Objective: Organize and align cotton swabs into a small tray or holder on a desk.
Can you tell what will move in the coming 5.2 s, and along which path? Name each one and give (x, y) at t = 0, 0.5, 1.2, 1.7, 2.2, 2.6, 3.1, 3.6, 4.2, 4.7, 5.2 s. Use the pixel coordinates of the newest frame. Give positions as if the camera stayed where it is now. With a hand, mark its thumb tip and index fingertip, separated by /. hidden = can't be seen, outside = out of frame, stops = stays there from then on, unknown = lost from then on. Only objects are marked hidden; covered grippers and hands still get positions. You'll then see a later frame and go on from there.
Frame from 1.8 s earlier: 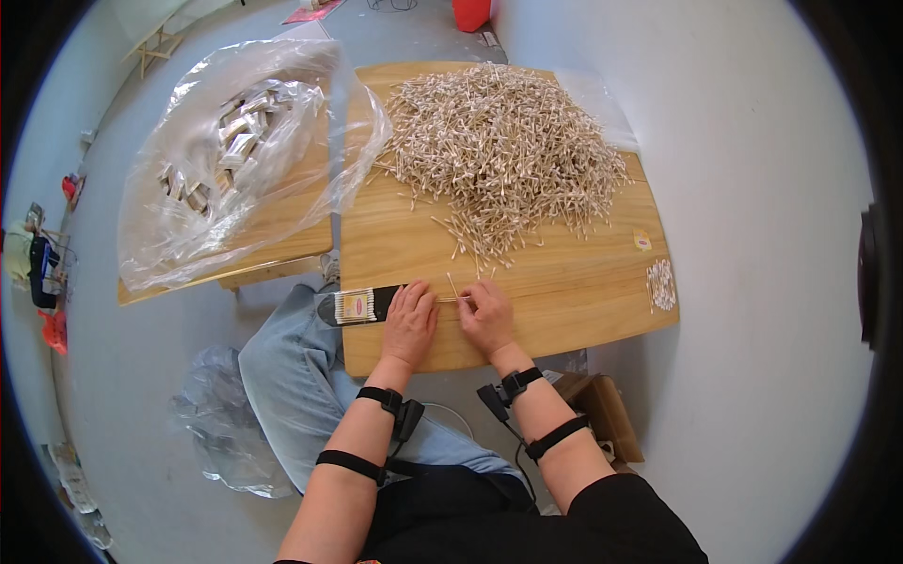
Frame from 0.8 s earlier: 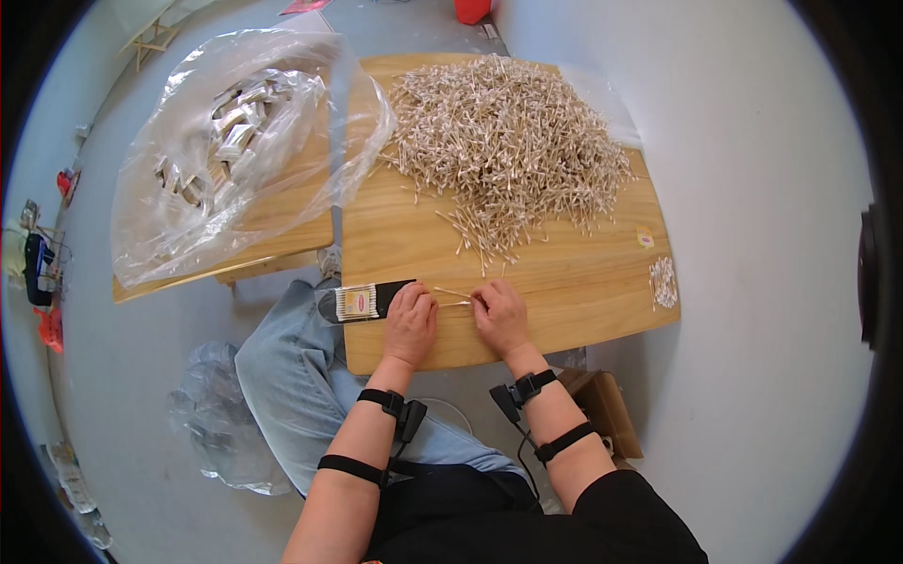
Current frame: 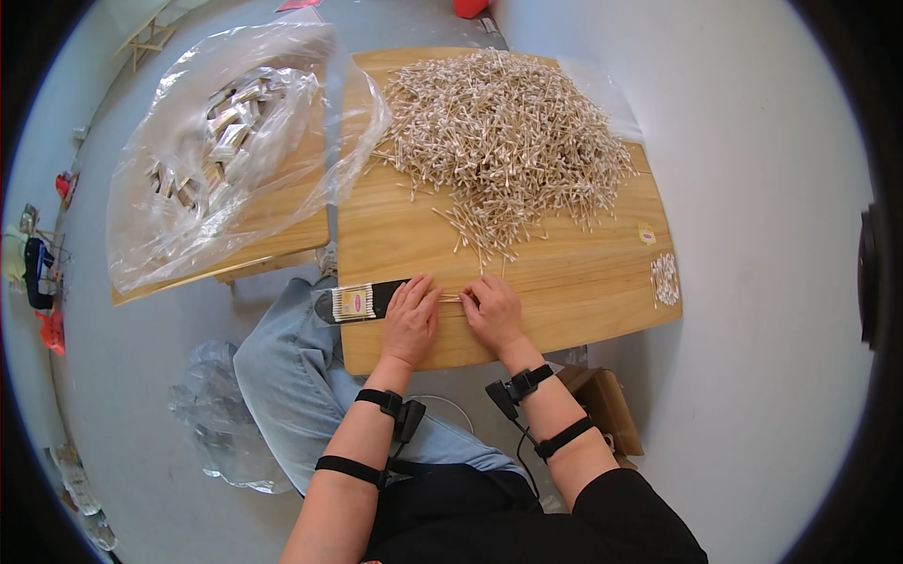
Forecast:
row of cotton swabs: (450, 299) (445, 297) (450, 304) (456, 312) (451, 312) (451, 312) (444, 312) (440, 313) (453, 309) (449, 330) (448, 328)
left hand: (434, 305)/(437, 288) (433, 306)/(429, 302) (438, 310)/(436, 304) (439, 315)/(444, 309) (440, 311)/(437, 305) (435, 308)/(433, 296) (427, 303)/(429, 289) (424, 302)/(427, 293) (436, 310)/(437, 303) (436, 308)/(436, 301) (446, 335)/(440, 299)
right hand: (464, 297)/(469, 295) (465, 303)/(469, 301) (492, 292)/(497, 282) (503, 298)/(507, 298) (478, 272)/(486, 269) (477, 288)/(482, 289) (454, 294)/(458, 291) (455, 316)/(459, 309) (488, 297)/(488, 293) (486, 346)/(479, 343) (484, 304)/(481, 289)

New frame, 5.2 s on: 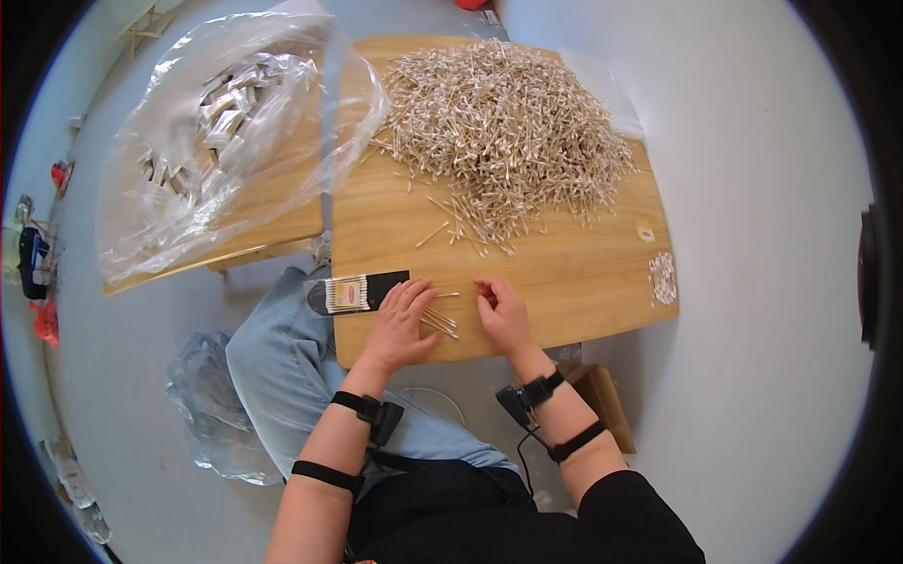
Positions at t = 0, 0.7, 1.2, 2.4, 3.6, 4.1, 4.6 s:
row of cotton swabs: (440, 321) (430, 301) stops
left hand: (438, 329)/(432, 292) (438, 312)/(420, 282) (439, 318)/(426, 288) (439, 317)/(425, 282) (435, 311)/(424, 276) stops
right hand: (477, 298)/(474, 283) (440, 284)/(442, 278) (468, 265)/(472, 263) (451, 287)/(459, 283) (447, 296)/(451, 293) (457, 259)/(462, 252) (451, 276)/(456, 269)

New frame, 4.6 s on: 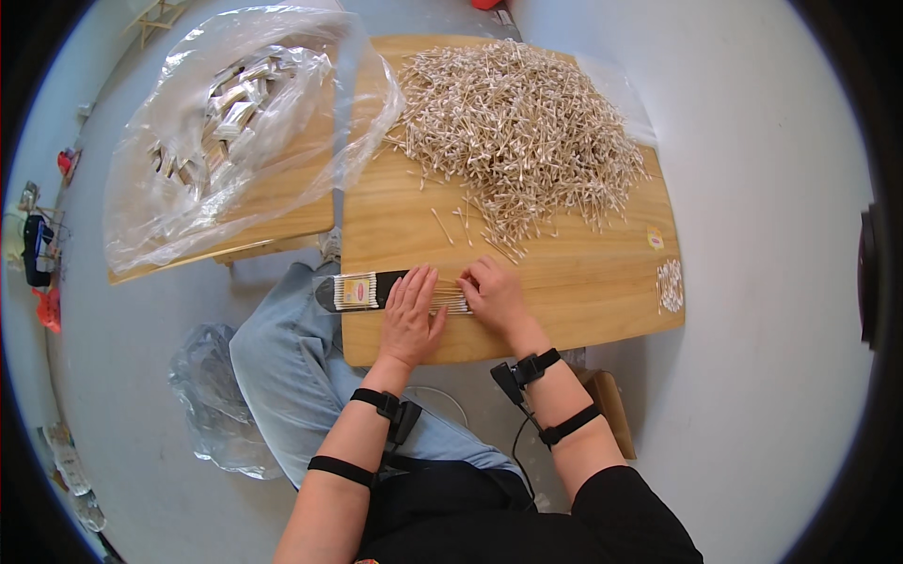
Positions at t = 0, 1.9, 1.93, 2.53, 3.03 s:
right hand: (466, 276)/(471, 269) (465, 248)/(470, 247) (463, 257)/(467, 255) (453, 319)/(468, 275) (441, 311)/(447, 274)

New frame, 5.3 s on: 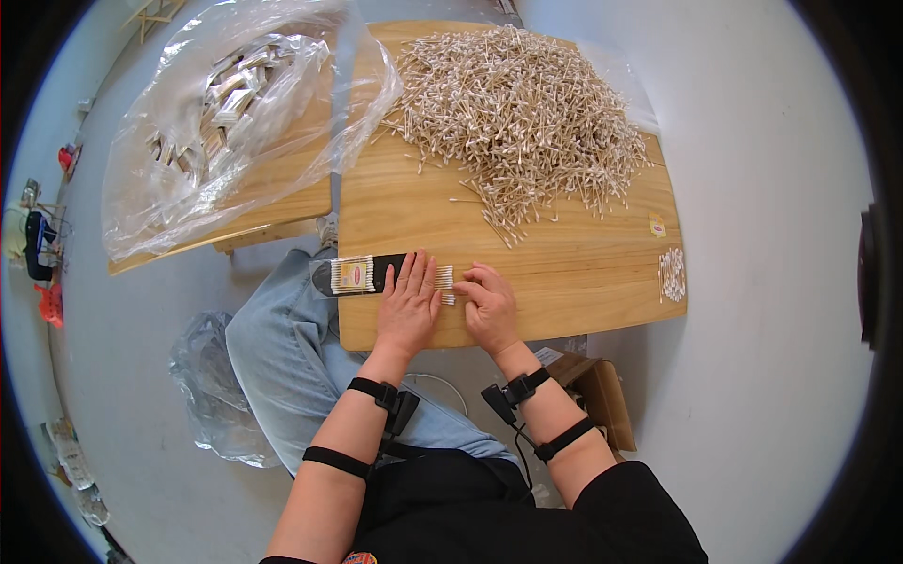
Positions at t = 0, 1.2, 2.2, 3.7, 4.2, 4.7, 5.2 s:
clear swab packet with yellow label: (351, 275) (351, 275) (351, 275) (369, 274) stops
row of cotton swabs: (443, 283) (444, 286) (440, 276) (388, 271) stops
right hand: (473, 298)/(459, 288) (465, 294)/(457, 276) (442, 297)/(445, 260) (390, 288)/(391, 250) (393, 285)/(395, 249) (398, 289)/(413, 243) (385, 299)/(401, 249)

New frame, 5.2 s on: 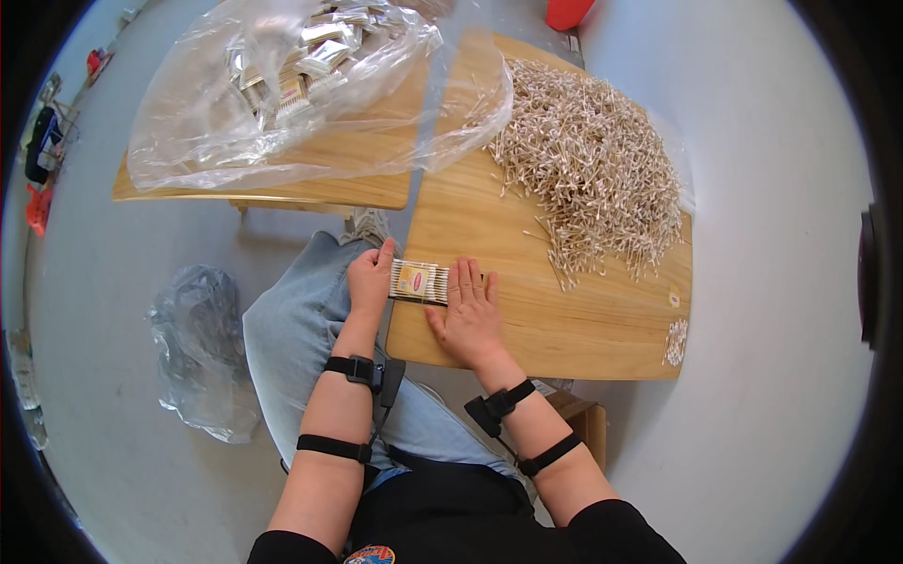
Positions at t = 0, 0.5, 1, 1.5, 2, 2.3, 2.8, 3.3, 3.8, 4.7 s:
flat black loading plate: (443, 286) (469, 283) (466, 282) (469, 282) (459, 280) (437, 282) (453, 287) (445, 285) stops
left hand: (391, 239)/(387, 266) (389, 237)/(387, 266) (387, 238)/(388, 267) (385, 238)/(384, 268) (380, 237)/(378, 263) (365, 235)/(363, 253) (429, 270)/(428, 258) (488, 314)/(496, 292) stops
right hand: (429, 309)/(457, 264) (413, 308)/(442, 262) (411, 309)/(442, 262) (411, 310)/(442, 264) (404, 304)/(438, 260) (455, 293)/(489, 261) (515, 311)/(527, 290) (516, 308)/(521, 300) (511, 303)/(515, 303) (523, 309)/(524, 310)

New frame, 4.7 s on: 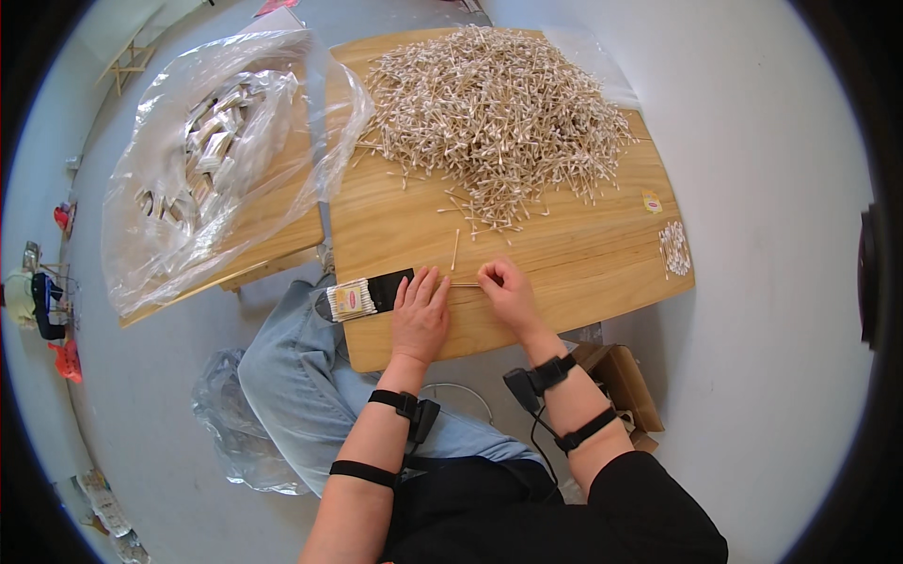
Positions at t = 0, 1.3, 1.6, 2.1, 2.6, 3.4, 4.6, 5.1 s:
right hand: (478, 284)/(480, 284) (462, 281)/(459, 274) (507, 239)/(509, 228) (486, 277)/(490, 268) (512, 253)/(519, 253) (477, 275)/(479, 273) (494, 246)/(500, 244) (505, 248)/(511, 241)

